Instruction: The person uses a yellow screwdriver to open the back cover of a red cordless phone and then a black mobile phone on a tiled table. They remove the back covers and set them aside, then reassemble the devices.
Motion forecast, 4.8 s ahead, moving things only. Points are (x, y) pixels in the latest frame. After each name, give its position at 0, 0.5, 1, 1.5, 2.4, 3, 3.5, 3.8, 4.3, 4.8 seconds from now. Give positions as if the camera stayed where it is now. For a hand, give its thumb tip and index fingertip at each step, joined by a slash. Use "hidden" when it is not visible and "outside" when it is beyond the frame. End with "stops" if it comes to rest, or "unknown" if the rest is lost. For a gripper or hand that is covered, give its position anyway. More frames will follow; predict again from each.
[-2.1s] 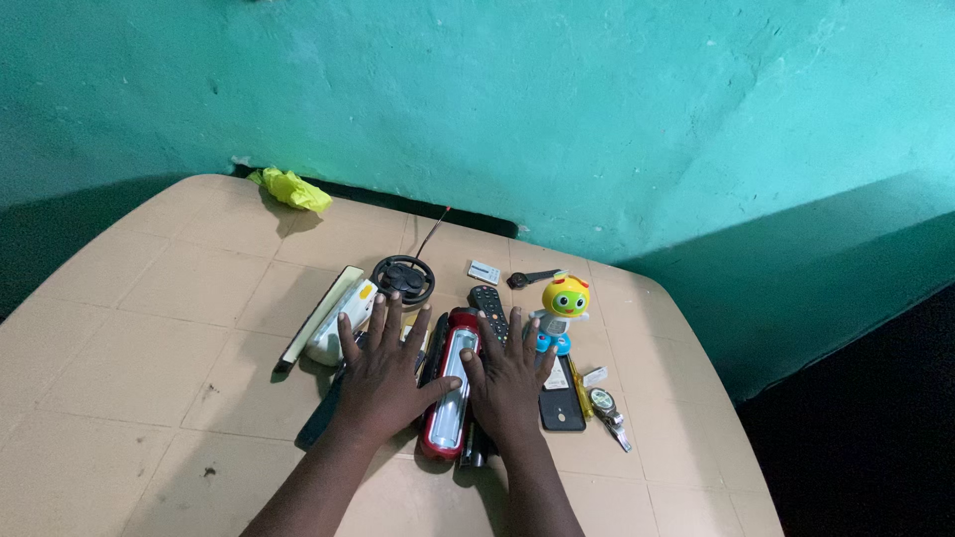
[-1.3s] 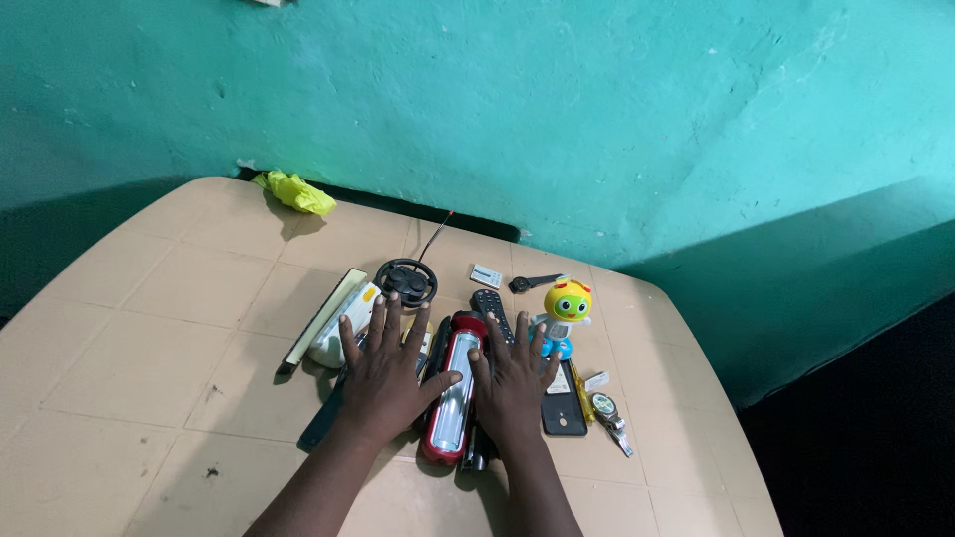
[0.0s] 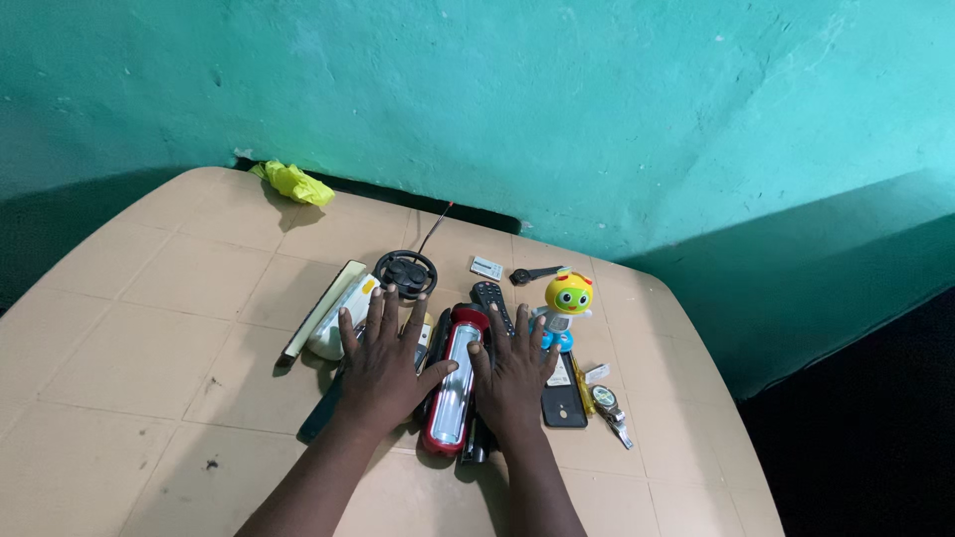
yellow screwdriver: (583, 388) (583, 388) (583, 388) (583, 388) (583, 388) (583, 388) (583, 388) (583, 388) (569, 376) (545, 370)
black tapered handheld device: hidden hidden hidden hidden (524, 396) (514, 378) stops
left hand: (454, 366)/(420, 293) (439, 344)/(419, 294) (415, 330)/(410, 308) (426, 331)/(404, 297) (425, 346)/(410, 317) (462, 399)/(441, 349) (451, 381)/(432, 332) (437, 377)/(413, 322) (421, 369)/(409, 325) (424, 374)/(397, 339)
right hand: (473, 345)/(495, 309) (485, 343)/(499, 310) (507, 338)/(508, 326) (519, 337)/(519, 326) (599, 365)/(598, 365) (509, 380)/(529, 358) (507, 376)/(521, 351) (598, 372)/(605, 366) (566, 386)/(573, 385) (566, 363)/(573, 364)

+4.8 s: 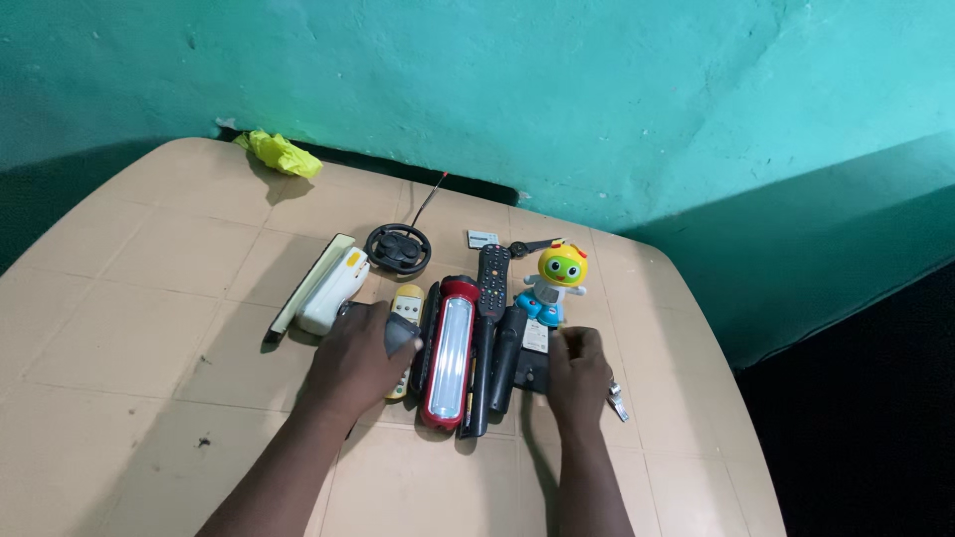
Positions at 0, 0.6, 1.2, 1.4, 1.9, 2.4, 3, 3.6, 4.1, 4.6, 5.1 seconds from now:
yellow screwdriver: (536, 342) (493, 332) (500, 387) (482, 416) (465, 418) (467, 417) (471, 419) (501, 392) (492, 396) (469, 413) (467, 412)
left hand: (412, 348)/(385, 312) (416, 336)/(385, 288) (406, 319)/(391, 291) (399, 320)/(377, 301) (406, 323)/(385, 296) (406, 323)/(384, 297) (417, 339)/(402, 305) (423, 338)/(409, 307) (423, 337)/(412, 306) stops
right hand: (559, 335)/(566, 336) (493, 351)/(489, 326) (471, 371)/(471, 344) (466, 397)/(451, 373) (440, 390)/(448, 373) (440, 389)/(444, 375) (444, 387)/(447, 375) (476, 361)/(461, 364) (464, 369)/(454, 366) (443, 385)/(444, 373) (440, 385)/(440, 368)

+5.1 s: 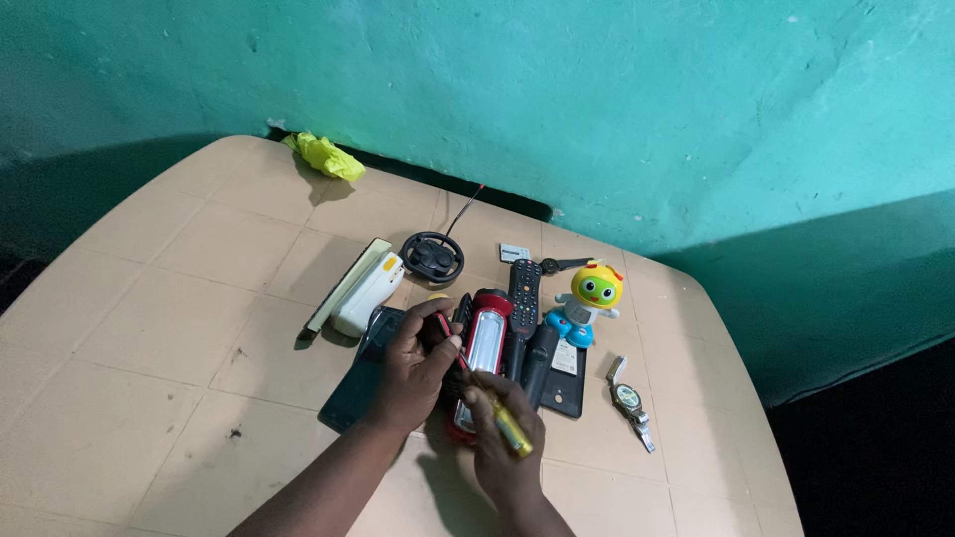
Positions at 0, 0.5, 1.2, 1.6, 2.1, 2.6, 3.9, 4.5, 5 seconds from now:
red and black mobile phone: (448, 352) (449, 353) (444, 346) (441, 343) (442, 346) (440, 352) (440, 348) (428, 350) (429, 349)
black phone back cover: hidden hidden hidden hidden (450, 344) (448, 346) (478, 338) (462, 349) (465, 355)
yellow screwdriver: (506, 424) (522, 407) (499, 432) (497, 439) (503, 416) (494, 417) (521, 405) (583, 380) (609, 381)
silver wristwatch: (627, 400) (627, 400) (627, 400) (627, 400) (627, 400) (627, 400) (627, 400) (627, 400) (623, 365)
left hand: (456, 342)/(451, 307) (457, 345)/(452, 308) (441, 330)/(433, 295) (435, 328)/(424, 295) (427, 324)/(427, 289) (416, 311)/(458, 303) (409, 310)/(424, 293) (453, 343)/(452, 322) (455, 341)/(455, 321)
right hand: (476, 394)/(476, 377) (505, 378)/(485, 370) (475, 394)/(476, 385) (470, 397)/(474, 386) (465, 391)/(474, 366) (451, 400)/(473, 366) (496, 377)/(503, 354) (566, 360)/(582, 346) (600, 378)/(618, 369)

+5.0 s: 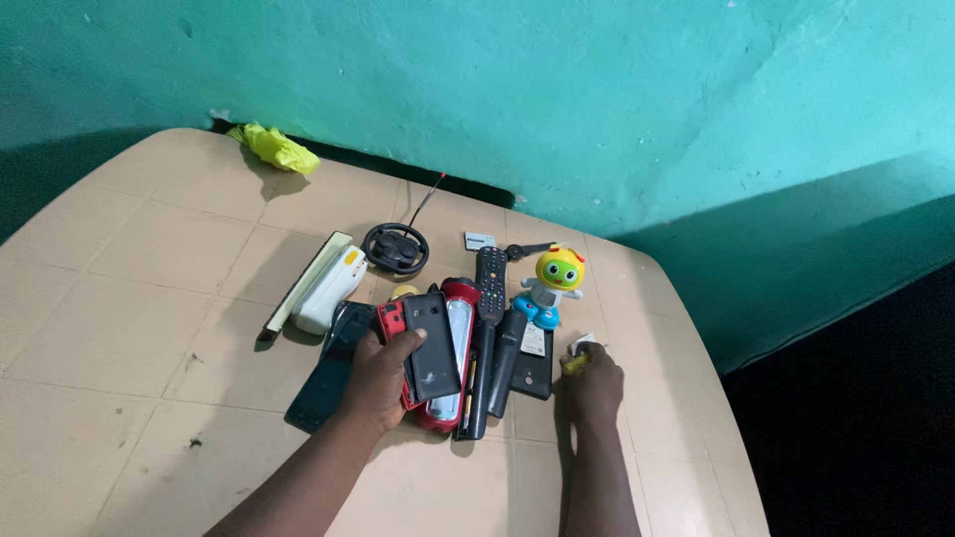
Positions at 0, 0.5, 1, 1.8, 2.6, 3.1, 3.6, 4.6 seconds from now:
red and black mobile phone: (395, 343) (401, 347) (415, 360) (409, 352) (409, 355) (417, 360) (434, 368) (439, 375)
black phone back cover: (431, 346) (435, 349) (492, 336) (592, 350) (590, 368) stops
yellow screwdriver: (575, 362) (562, 354) (536, 378) (599, 356) (488, 417) (498, 412) (510, 400) (511, 361)
silver wristwatch: (586, 346) (569, 351) (562, 355) stops
left hand: (421, 333)/(420, 313) (425, 338)/(420, 322) (387, 309)/(424, 296) (370, 300)/(423, 292) (367, 299)/(429, 294) (406, 321)/(455, 314) (443, 347)/(472, 343) (450, 353)/(476, 359)
right hand: (565, 360)/(583, 350) (548, 335)/(562, 325) (511, 350)/(514, 342) (592, 344)/(612, 337) (453, 389)/(460, 374) (462, 387)/(463, 374) (468, 383)/(465, 383) (471, 369)/(464, 383)

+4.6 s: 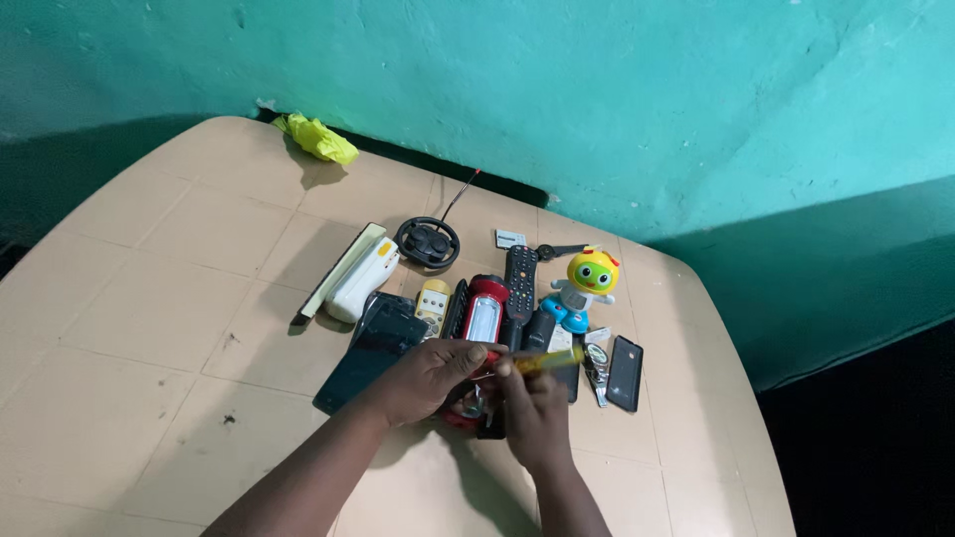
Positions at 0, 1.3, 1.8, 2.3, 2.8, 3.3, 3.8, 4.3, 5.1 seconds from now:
red and black mobile phone: (469, 370) (411, 329) (413, 335) (418, 339) (432, 341) (418, 337) (425, 341) stops
yellow screwdriver: (540, 361) (505, 411) (497, 412) (481, 422) (496, 408) (514, 407) (512, 404) (517, 414) (512, 415)
left hand: (482, 349)/(506, 357) (355, 279)/(416, 275) (366, 279)/(414, 284) (389, 285)/(424, 292) (425, 301)/(449, 309) (375, 283)/(429, 288) (383, 282)/(441, 292) (388, 284)/(448, 293) (398, 287)/(452, 294)
right hand: (500, 366)/(492, 380) (467, 387)/(468, 383) (462, 392)/(457, 387) (444, 403)/(444, 391) (454, 399)/(448, 394) (480, 386)/(476, 386) (482, 383)/(476, 392) (482, 385)/(481, 385) (479, 388)/(480, 381)

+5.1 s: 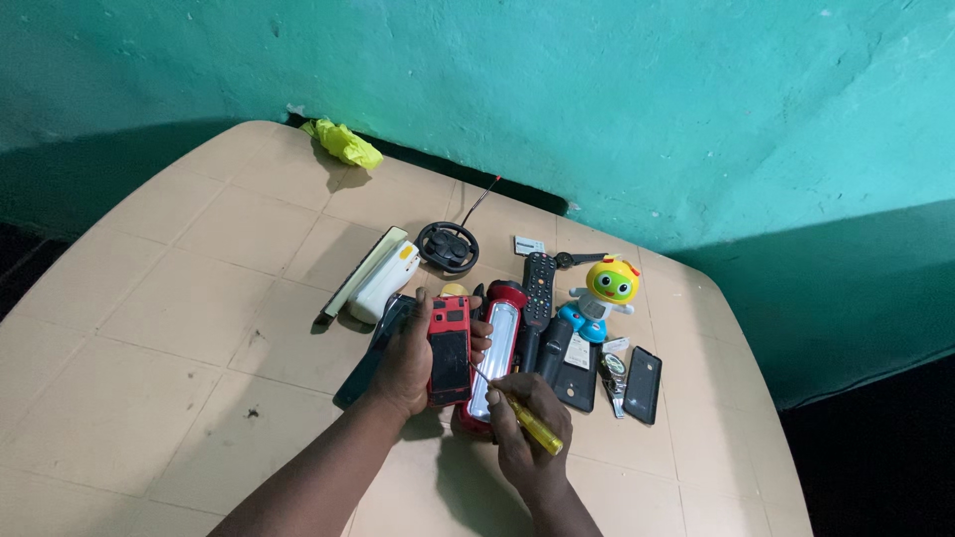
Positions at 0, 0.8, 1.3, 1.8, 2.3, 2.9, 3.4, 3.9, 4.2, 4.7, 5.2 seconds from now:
red and black mobile phone: (449, 349) (458, 358) (471, 358) (470, 362) (466, 379) (474, 374) (473, 367) (469, 365) (470, 357) stops
yellow screwdriver: (530, 422) (524, 422) (544, 414) (539, 421) (542, 412) (552, 396) (529, 419) (539, 378) (538, 350) (526, 387) (536, 346)
left hand: (420, 290)/(472, 299) (441, 303)/(489, 319) (475, 332)/(498, 340) (477, 332)/(499, 349) (494, 358)/(499, 364) (487, 346)/(489, 381) (484, 340)/(493, 367) (479, 339)/(497, 343) (474, 335)/(495, 339) (469, 326)/(493, 336) (470, 332)/(490, 343)
right hand: (497, 393)/(498, 387) (495, 391)/(496, 382) (510, 395)/(511, 388) (505, 402)/(507, 388) (509, 406)/(507, 394) (518, 391)/(515, 382) (495, 407)/(499, 396) (501, 374)/(498, 372) (510, 353)/(498, 352) (486, 379)/(486, 367) (511, 345)/(498, 348)

